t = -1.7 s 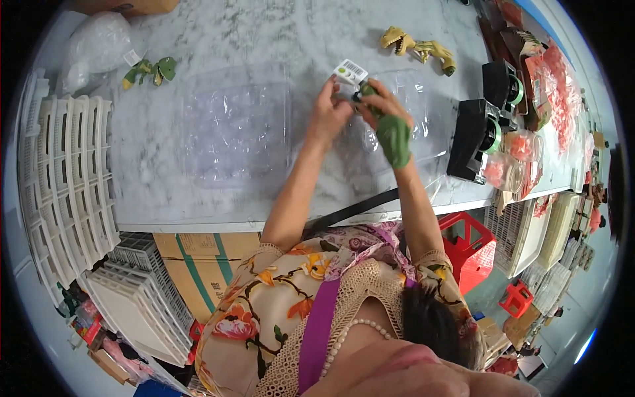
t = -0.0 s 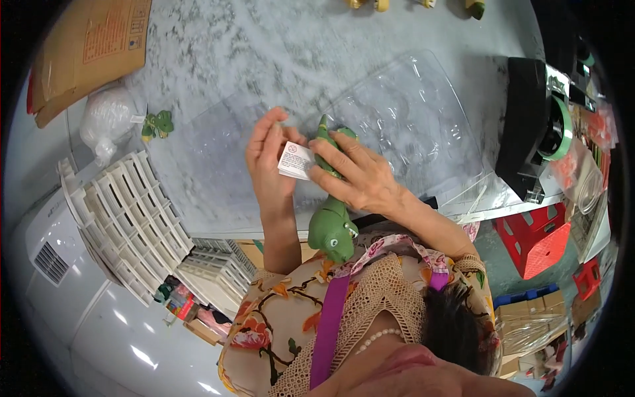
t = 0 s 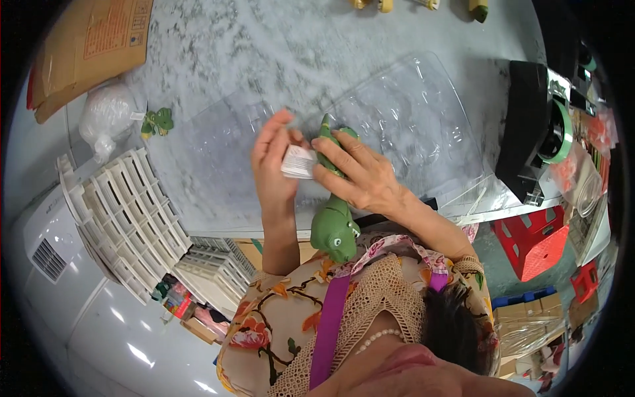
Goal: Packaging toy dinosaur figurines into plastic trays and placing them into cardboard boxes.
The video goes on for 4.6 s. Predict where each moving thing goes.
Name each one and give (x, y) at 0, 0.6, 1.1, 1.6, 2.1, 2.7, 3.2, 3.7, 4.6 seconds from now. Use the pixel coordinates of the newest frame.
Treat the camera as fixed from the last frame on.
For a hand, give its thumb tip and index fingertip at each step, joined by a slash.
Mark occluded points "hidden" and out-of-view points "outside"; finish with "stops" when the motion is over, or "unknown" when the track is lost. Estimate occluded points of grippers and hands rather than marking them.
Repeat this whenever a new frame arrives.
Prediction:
green toy dinosaur: (335, 194) (367, 196) (377, 203) (384, 195) (369, 149) (353, 121) (353, 121) (381, 102) (402, 120)
green toy dinosaur: (157, 122) (157, 122) (157, 122) (157, 122) (157, 122) (148, 104) (423, 319) (294, 172) (312, 165)
left hand: (280, 128)/(286, 113) (310, 118)/(320, 108) (329, 116)/(332, 125) (327, 112)/(329, 118) (290, 96)/(296, 94) (147, 94)/(138, 86) (406, 197)/(391, 98) (315, 136)/(293, 104) (344, 153)/(325, 134)
right hand: (333, 174)/(324, 166) (341, 183)/(345, 176) (348, 184)/(349, 168) (355, 164)/(348, 147) (329, 131)/(325, 116) (389, 117)/(383, 68) (382, 61)/(381, 31) (355, 104)/(338, 95) (361, 115)/(355, 104)

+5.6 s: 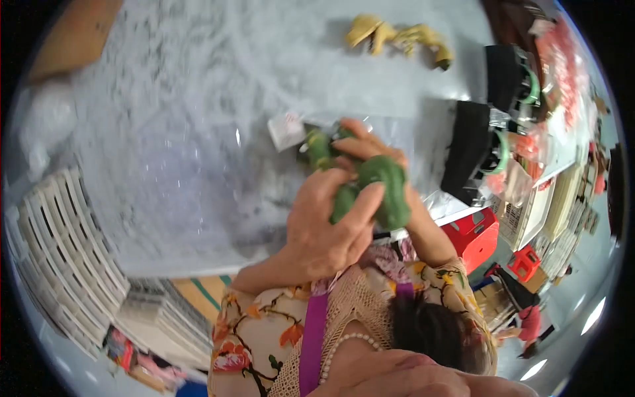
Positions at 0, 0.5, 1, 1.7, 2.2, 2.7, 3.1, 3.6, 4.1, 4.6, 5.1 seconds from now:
green toy dinosaur: (377, 181) (313, 142) (288, 133) (297, 126) (294, 134) (311, 130) (298, 123) (274, 101) (278, 127) stops
green toy dinosaur: (335, 184) (270, 145) (249, 149) (262, 155) (262, 159) (282, 154) (229, 157) stops
green toy dinosaur: hidden outside outside (386, 97) (360, 156) (358, 121) (338, 127) stops
green toy dinosaur: hidden hidden hidden hidden hidden hidden outside outside outside (495, 156) (402, 39)
clear plastic tray: (365, 169) (365, 169) (365, 169) (365, 169) (365, 169) (365, 169) (365, 169) (365, 169) (365, 169) (365, 169) (300, 150)
left hand: (367, 217)/(378, 188) (305, 174)/(327, 135) (276, 167)/(299, 125) (279, 147)/(305, 107) (281, 148)/(303, 112) (290, 146)/(317, 110) (350, 173)/(379, 129) (343, 162)/(360, 121) (413, 154)/(419, 56) (466, 202)/(469, 161) (354, 159)/(348, 129)
right hand: (342, 163)/(343, 146) outside outside (349, 76)/(342, 63) (329, 119)/(319, 109) (323, 110)/(309, 79) (364, 48)/(344, 18) outside (485, 23)/(480, 3) (471, 143)/(448, 99) (389, 45)/(387, 26)

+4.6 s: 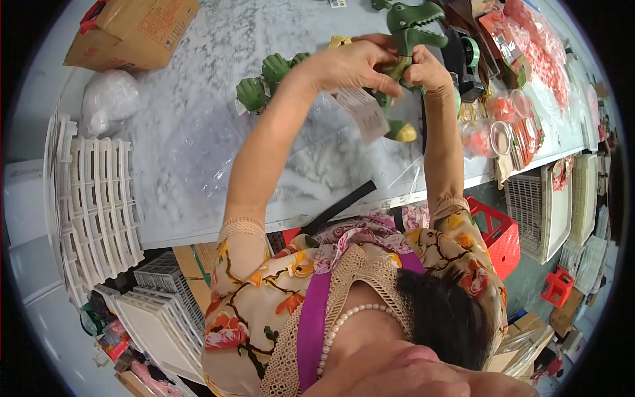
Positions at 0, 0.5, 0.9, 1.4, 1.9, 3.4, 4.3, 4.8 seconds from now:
green toy dinosaur: (402, 62) (352, 39) (331, 76) (307, 61) (318, 69) (338, 70) stops
green toy dinosaur: outside outside outside outside outside (361, 121) (273, 154) (286, 142)
green toy dinosaur: outside outside outside outside outside (169, 120) (274, 83) (276, 93)
clear plastic tray: (313, 121) (301, 124) (297, 128) (295, 131) (297, 123) (305, 130) stops
left hand: (397, 98)/(396, 79) (345, 135)/(335, 108) (338, 137)/(336, 114) (339, 139)/(338, 115) (337, 144)/(336, 119) (167, 129)/(172, 107) (241, 80)/(253, 74) (247, 82)/(257, 84)
right hand: (400, 74)/(380, 58) (342, 42)/(340, 33) (323, 78)/(317, 71) (314, 73)/(316, 62) (328, 66)/(311, 47) (374, 132)/(368, 115) (286, 144)/(274, 143) (289, 141)/(278, 139)

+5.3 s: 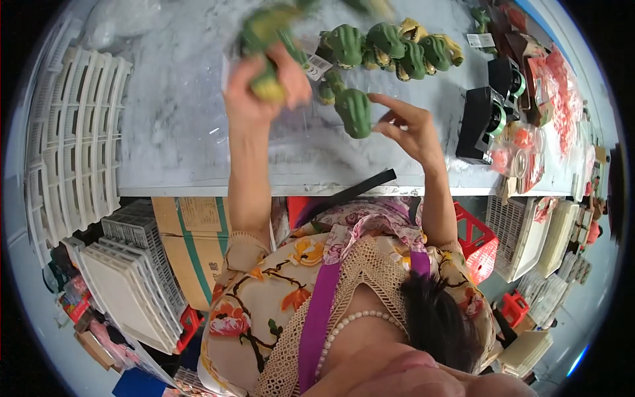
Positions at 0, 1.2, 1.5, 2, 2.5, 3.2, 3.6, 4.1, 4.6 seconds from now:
green toy dinosaur: (348, 105) (386, 104) (369, 107) (391, 103) stops
green toy dinosaur: (276, 45) (338, 104) (337, 110) (345, 106) (363, 108) stops
green toy dinosaur: (481, 22) (481, 22) (481, 22) (481, 22) (475, 14) (504, 144) (459, 137) (406, 129) (393, 113)
left hand: (267, 57)/(300, 46) (334, 104)/(336, 92) (330, 108)/(335, 93) (324, 109)/(328, 86) (247, 95)/(248, 78) (419, 175)/(424, 138) (421, 136)/(416, 98) (364, 134)/(371, 114) (355, 134)/(371, 120)
right hand: (378, 139)/(376, 97) (362, 98)/(359, 85) (356, 103)/(347, 95) (406, 116)/(401, 101) (468, 17)/(472, 21) (496, 149)/(487, 114) (425, 137)/(449, 114) (394, 107)/(393, 96) (382, 104)/(374, 89)

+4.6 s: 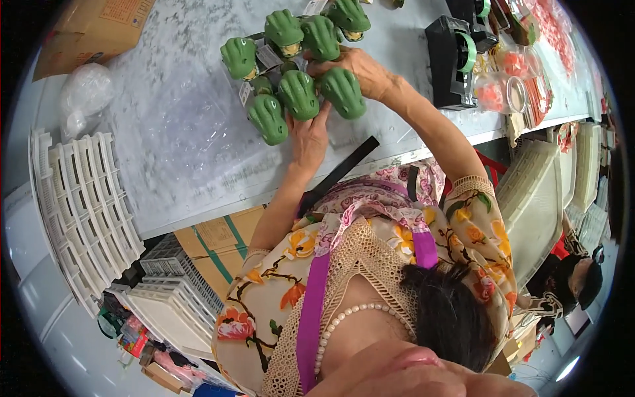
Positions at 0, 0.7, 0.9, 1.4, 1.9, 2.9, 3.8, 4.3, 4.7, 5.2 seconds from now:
green toy dinosaur: (348, 18) (358, 9) (376, 13) stops
green toy dinosaur: (338, 89) (341, 89) (341, 89) (341, 89) (328, 82) (330, 84) (382, 54) stops
yellow toy dinosaur: outside outside outside (426, 42) (368, 98) (368, 83) (425, 63) stops
clear plastic tray: (189, 127) (189, 127) (189, 127) (189, 127) (189, 127) (189, 127) (189, 127) (134, 68) hidden hidden
printed cardboard display box: hidden hidden hidden hidden hidden hidden (49, 232) (42, 233) (41, 227) (43, 245)
left hand: (318, 120)/(328, 101) (320, 125)/(326, 105) (343, 136)/(356, 117) (357, 110)/(367, 75) (347, 111)/(353, 74) (339, 115)/(345, 69) (136, 141)/(123, 136) (51, 213)/(45, 205) (58, 202)/(47, 208) (64, 205)/(45, 225)
right hand: (327, 83)/(311, 72) (377, 42)/(370, 25) outside (395, 41)/(396, 27) (346, 79)/(343, 63) (341, 80)/(332, 59) (267, 156)/(239, 132) (116, 100)/(111, 85) (37, 172)/(39, 150) (32, 182)/(36, 170)

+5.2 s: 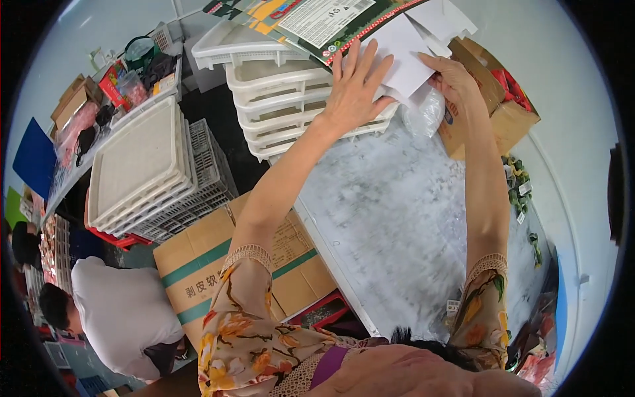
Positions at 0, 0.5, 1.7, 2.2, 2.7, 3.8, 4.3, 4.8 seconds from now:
printed cardboard display box: (347, 25) (491, 114) (361, 369) (375, 320) (426, 165) (443, 291) (437, 283) (427, 280)
left hand: (392, 100)/(391, 61) (453, 161)/(495, 150) (373, 327)/(389, 289) (376, 228)/(314, 216) (393, 20)/(360, 15) (414, 244)/(449, 242) (401, 241)/(448, 229) (394, 261)/(435, 243)
right hand: (421, 53)/(420, 58) (547, 179)/(539, 150) outside/(395, 393) (438, 325)/(448, 294) unknown

